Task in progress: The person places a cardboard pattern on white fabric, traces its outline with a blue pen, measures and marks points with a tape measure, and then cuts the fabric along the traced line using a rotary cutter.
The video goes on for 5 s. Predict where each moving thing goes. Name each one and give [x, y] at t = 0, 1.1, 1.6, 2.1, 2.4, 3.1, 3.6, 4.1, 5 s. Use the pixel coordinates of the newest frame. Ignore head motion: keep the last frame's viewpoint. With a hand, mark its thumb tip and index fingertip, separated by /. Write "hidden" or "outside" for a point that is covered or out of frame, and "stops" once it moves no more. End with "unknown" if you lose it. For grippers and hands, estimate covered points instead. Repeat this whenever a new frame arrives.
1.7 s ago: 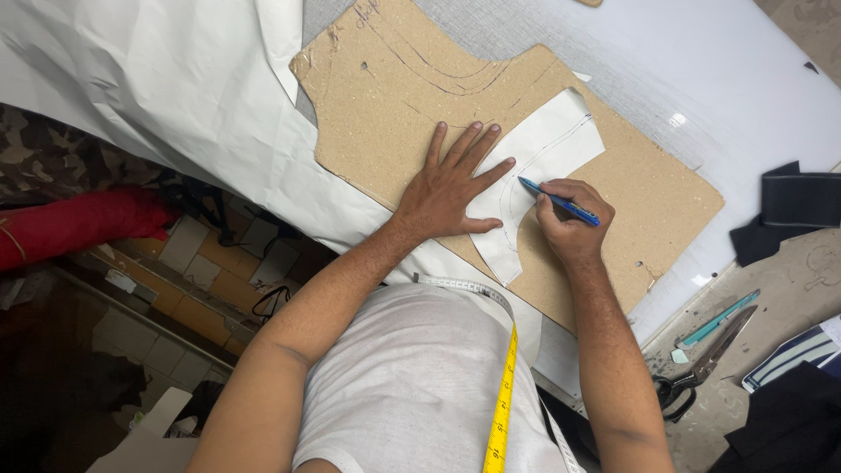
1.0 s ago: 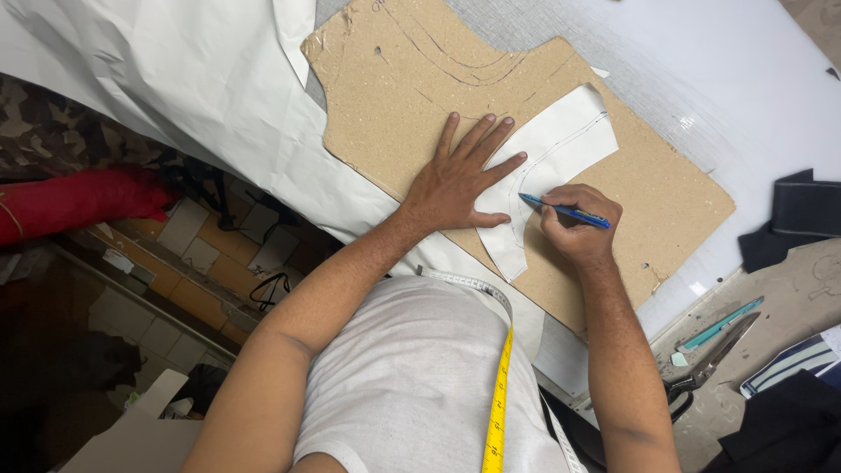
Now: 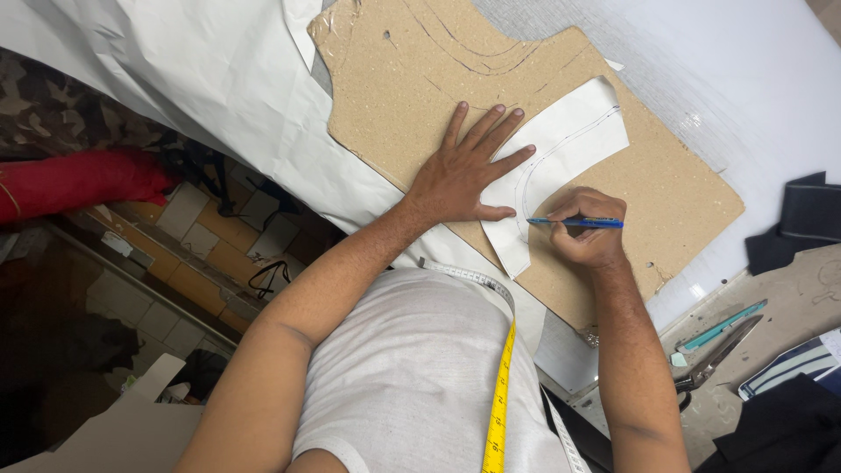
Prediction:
blue pen: [576, 222] [631, 304] [648, 330] [628, 334] [627, 340] [747, 396] [748, 415] stops
curved white pattern piece: hidden [538, 164] [538, 164] [538, 164] [541, 172] [539, 182] [519, 185] [514, 177] [520, 113]
cardboard bodice pattern with curved pen lines: [524, 126] [524, 126] [524, 126] [524, 126] [524, 126] [524, 126] [524, 126] [530, 172] [686, 125]
right hand: [560, 221]/[557, 217] [613, 288]/[613, 273] [621, 322]/[630, 301] [598, 322]/[612, 309] [602, 339]/[611, 320] [727, 396]/[737, 397] [684, 358]/[693, 349] [648, 303]/[658, 304] [776, 288]/[808, 277]

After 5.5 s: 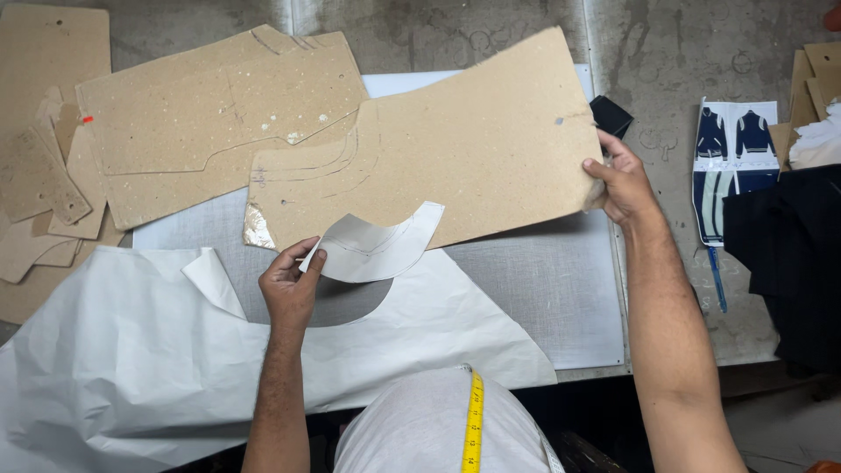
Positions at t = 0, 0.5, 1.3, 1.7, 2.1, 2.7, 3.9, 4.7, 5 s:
curved white pattern piece: [371, 251] [421, 267] [352, 288] [369, 287] [371, 284] [370, 295] [336, 289] stops
cardboard bodice pattern with curved pen lines: [436, 158] [397, 127] stops
teal utility knife: [653, 229] [653, 229] [653, 229] [661, 234] [522, 312] [539, 351] [287, 278] stops
left hand: [322, 253]/[315, 240] [371, 265]/[366, 246] [298, 293]/[269, 272] [317, 291]/[298, 275] [334, 294]/[307, 278] [345, 318]/[322, 296] [339, 302]/[275, 288] [343, 302]/[274, 286] unknown
right hand: [582, 161]/[586, 133] [561, 100]/[595, 74] [653, 246]/[665, 235] [657, 248]/[674, 236] [515, 314]/[532, 294] [527, 351]/[542, 337] [295, 281]/[284, 271] stops

